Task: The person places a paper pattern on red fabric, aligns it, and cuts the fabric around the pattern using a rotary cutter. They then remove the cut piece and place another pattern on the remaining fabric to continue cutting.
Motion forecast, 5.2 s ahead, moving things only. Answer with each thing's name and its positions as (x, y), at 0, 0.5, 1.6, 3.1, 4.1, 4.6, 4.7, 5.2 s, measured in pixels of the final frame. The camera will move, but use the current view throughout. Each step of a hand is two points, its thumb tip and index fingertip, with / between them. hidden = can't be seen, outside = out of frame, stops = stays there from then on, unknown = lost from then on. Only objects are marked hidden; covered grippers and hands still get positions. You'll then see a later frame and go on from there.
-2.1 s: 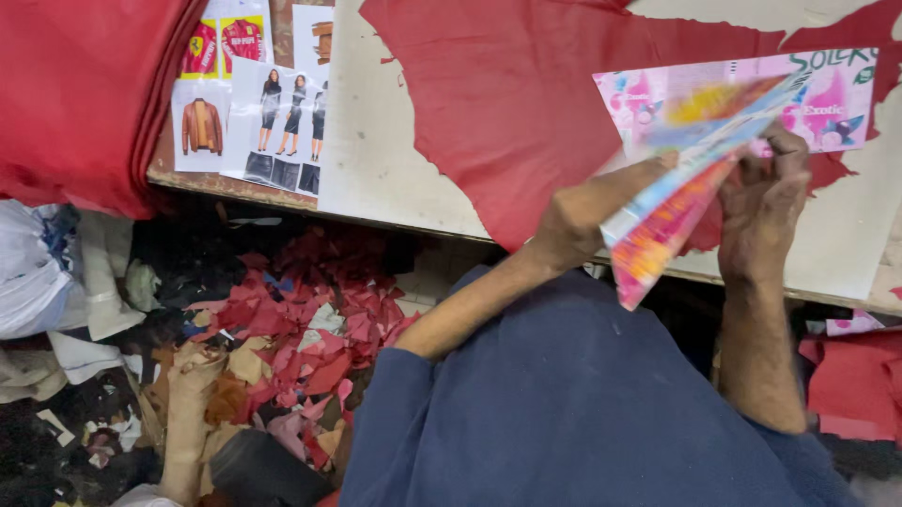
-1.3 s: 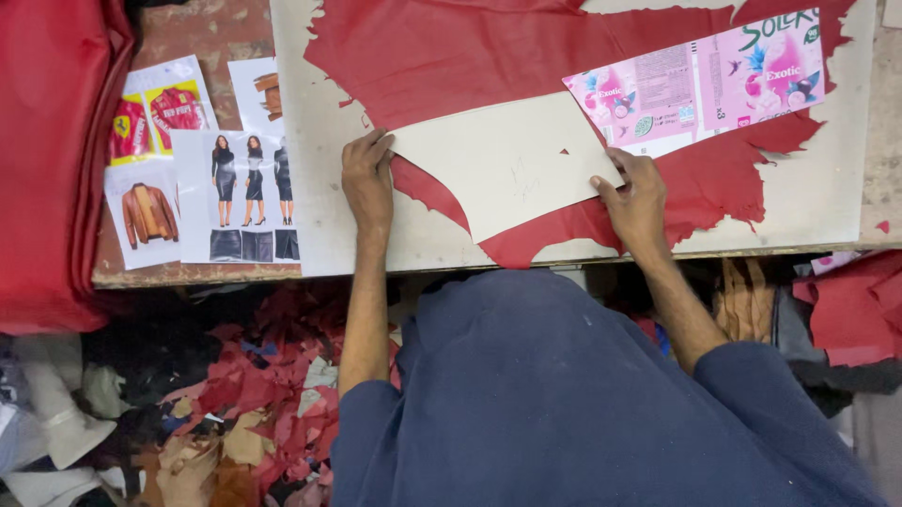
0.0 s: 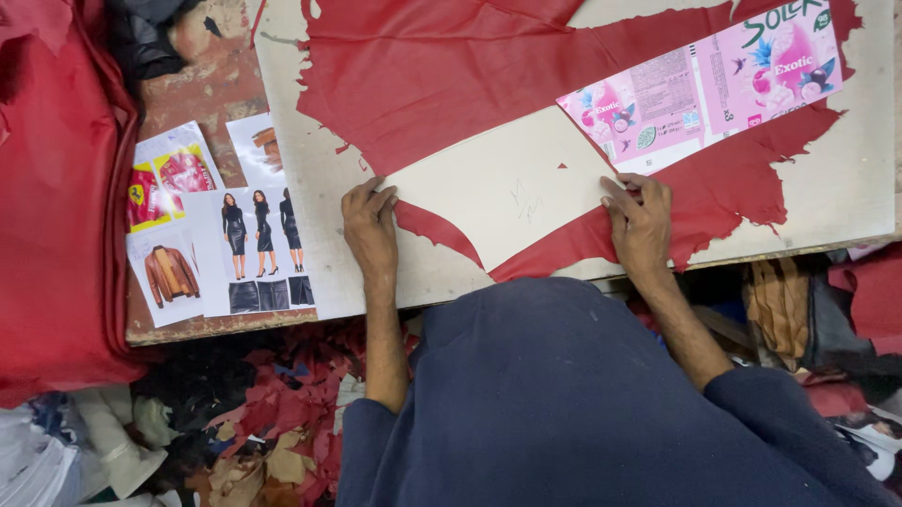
cream paper pattern: (510, 183) (509, 187) (507, 194) (547, 176) stops
pink printed card pattern: (702, 89) (702, 89) (702, 89) (762, 85) (765, 70) (765, 71) (769, 70) (777, 62)
red leather hide: (500, 70) (500, 70) (500, 70) (593, 52) (581, 52) (574, 57) (577, 61) (607, 35)
left hand: (392, 201)/(392, 189) (398, 213)/(401, 203) (423, 222)/(411, 208) outside outside outside outside outside
right hand: (606, 202)/(605, 180) (622, 211)/(629, 200) (659, 201)/(653, 203) outside outside outside outside outside

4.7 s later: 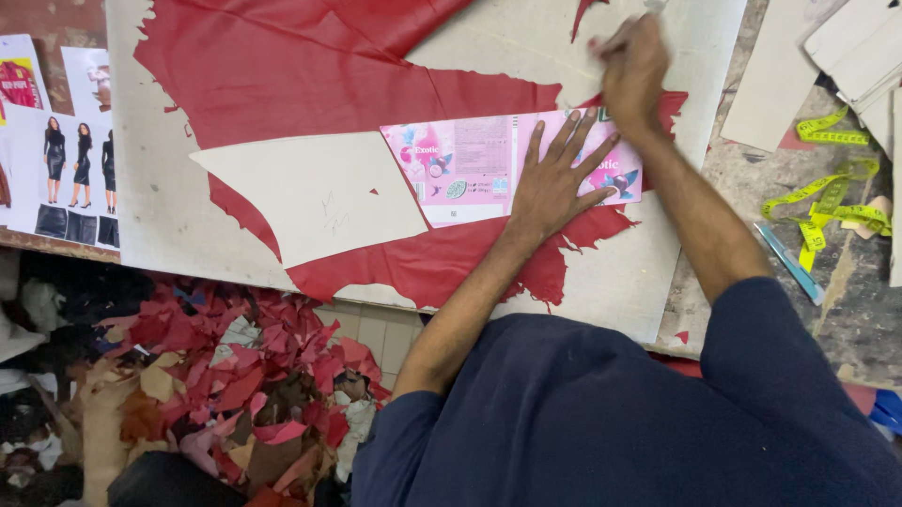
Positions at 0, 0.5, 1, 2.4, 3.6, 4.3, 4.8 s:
cream paper pattern: (318, 194) (318, 194) (318, 194) (318, 194) (331, 184) (296, 161) (266, 166)
red leather hide: (359, 96) (356, 84) (356, 77) stops
left hand: (614, 193)/(611, 140) (616, 192)/(617, 134) (552, 219)/(571, 147) (527, 246)/(568, 185) (331, 222)/(248, 207) (276, 192)/(232, 167) (203, 244)/(199, 230)
right hand: (606, 52)/(603, 51) (653, 45)/(643, 16) (670, 197)/(670, 178) (625, 261)/(617, 240) (612, 267)/(610, 252) (568, 259)/(577, 247) (340, 255)/(328, 238)

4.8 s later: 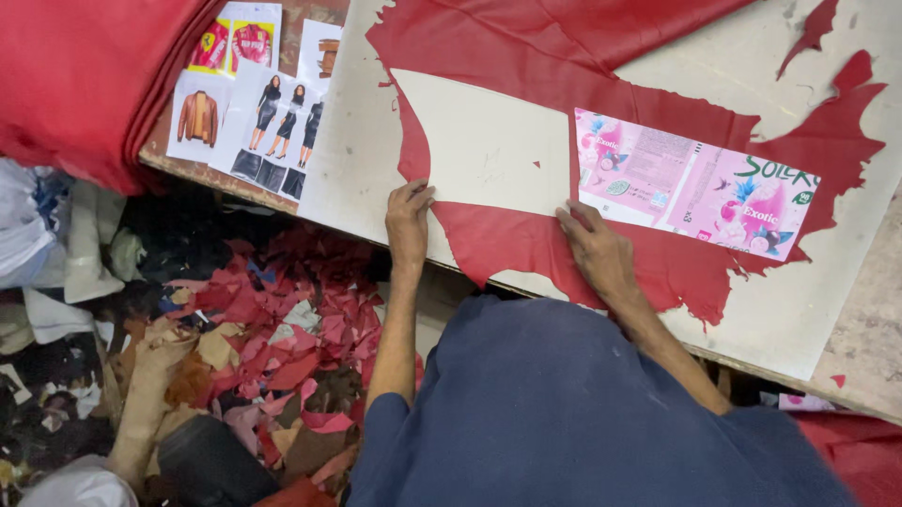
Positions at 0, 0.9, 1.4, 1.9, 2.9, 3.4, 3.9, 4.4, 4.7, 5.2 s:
cream paper pattern: (490, 145) (478, 142) (479, 143) (480, 141) (476, 141) (479, 144) (462, 133) stops
pink printed card pattern: (691, 180) (691, 180) (691, 180) (691, 180) (691, 180) (691, 180) (662, 188) (648, 177) stops
left hand: (429, 202)/(432, 189) (414, 191)/(418, 180) (412, 188)/(417, 177) (410, 188)/(412, 178) (405, 192)/(409, 178) (391, 192)/(405, 176) (550, 208)/(564, 191) (608, 215)/(613, 172) (618, 219)/(629, 168) (617, 213)/(656, 161)
right hand: (567, 230)/(561, 212) (549, 212)/(545, 194) (549, 212)/(544, 192) (549, 214)/(540, 190) (542, 208)/(536, 191) (547, 223)/(540, 200) (594, 320)/(587, 300) (687, 354)/(695, 332) (743, 294)/(790, 275) (752, 257)/(801, 250)

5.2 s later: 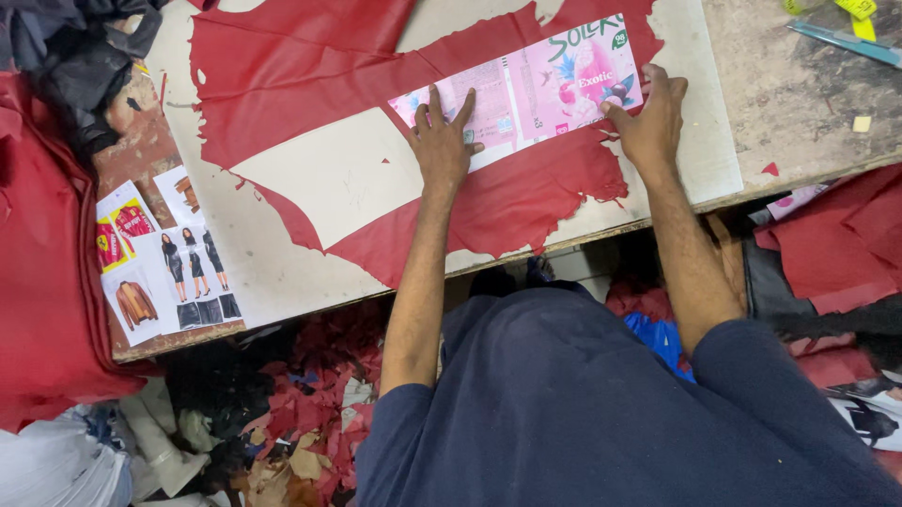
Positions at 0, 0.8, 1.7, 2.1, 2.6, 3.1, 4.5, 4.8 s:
pink printed card pattern: (519, 96) (424, 137) (504, 93) (506, 94) (509, 97) (502, 95) (511, 97) (511, 97)
blue-handled cutting blade: (846, 42) (846, 42) (846, 42) (846, 42) (846, 42) (846, 42) (639, 38) (642, 40)
left hand: (480, 149)/(471, 88) (460, 137)/(440, 83) (485, 103)/(519, 66) (514, 99)/(573, 61) (512, 117)/(585, 62) (505, 93)/(614, 74) (564, 79)/(633, 70) (561, 78)/(634, 67)
right hand: (607, 108)/(641, 73) (404, 190)/(389, 172) (623, 67)/(636, 44) (624, 66)/(635, 65) (643, 62)/(651, 58) (624, 43)/(634, 41) (627, 46)/(630, 9) (627, 39)/(629, 10)

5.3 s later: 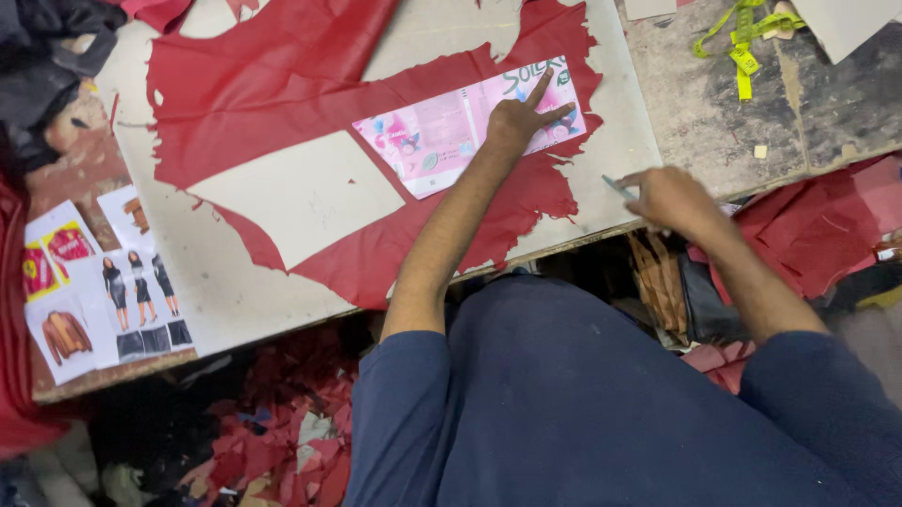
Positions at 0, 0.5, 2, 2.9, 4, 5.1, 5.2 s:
blue-handled cutting blade: (623, 192) (575, 153) (270, 133) (331, 109) (480, 67) (319, 249) (286, 262)
left hand: (514, 119)/(579, 103) (410, 177)/(405, 150) (258, 200)/(182, 190) (377, 171)/(359, 136) (384, 161)/(369, 126) (278, 235)/(303, 197) (270, 246)/(302, 200)
right hand: (625, 201)/(618, 176) (580, 168)/(579, 149) (265, 142)/(244, 141) (326, 122)/(314, 119) (487, 75)/(470, 65) (331, 251)/(316, 250) (298, 261)/(284, 260)

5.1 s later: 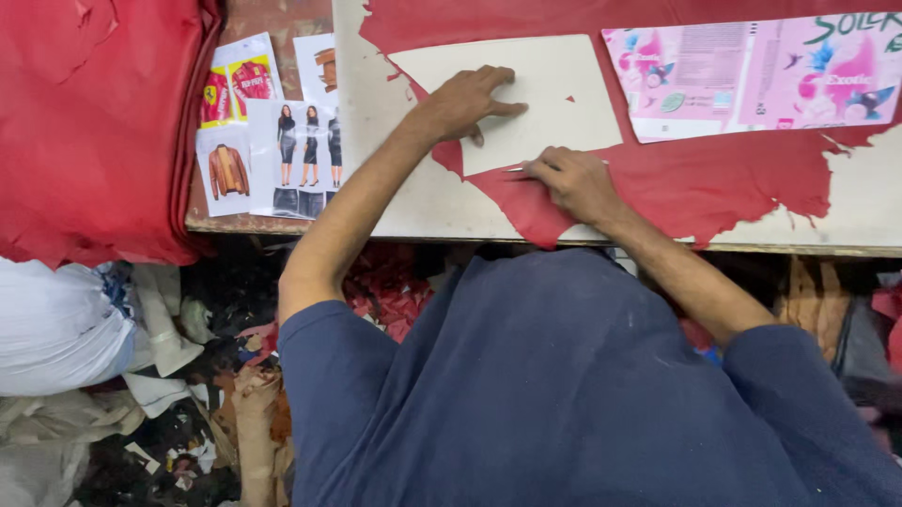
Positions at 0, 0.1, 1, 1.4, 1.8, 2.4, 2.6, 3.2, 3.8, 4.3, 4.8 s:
cream paper pattern: (521, 96) (523, 98) (503, 95) (494, 82) (494, 82) (494, 82) (494, 82) (494, 82) (527, 98) stops
pink printed card pattern: (754, 77) (754, 77) (754, 77) (731, 77) (730, 85) (729, 78) (735, 73) (743, 72) (754, 76) stops
blue-handled cutting blade: (533, 168) (488, 170) (638, 136) (637, 143) (644, 139) (752, 118) (811, 114) outside (605, 181) (390, 67) (430, 104)
left hand: (477, 138)/(525, 104) (464, 148)/(521, 107) (487, 124)/(547, 108) (630, 101)/(672, 83) (619, 121)/(689, 97) (625, 116)/(696, 97) (631, 114)/(698, 97) (642, 112)/(703, 100) (426, 55)/(438, 51) (402, 38)/(420, 32) (402, 56)/(423, 46)
right hand: (546, 174)/(532, 168) (503, 174)/(490, 168) (609, 151)/(597, 139) (611, 159)/(607, 146) (616, 152)/(610, 143) (701, 143)/(690, 128) (772, 135)/(755, 118) outside (600, 186)/(604, 167) (389, 72)/(381, 54) (426, 108)/(422, 93)

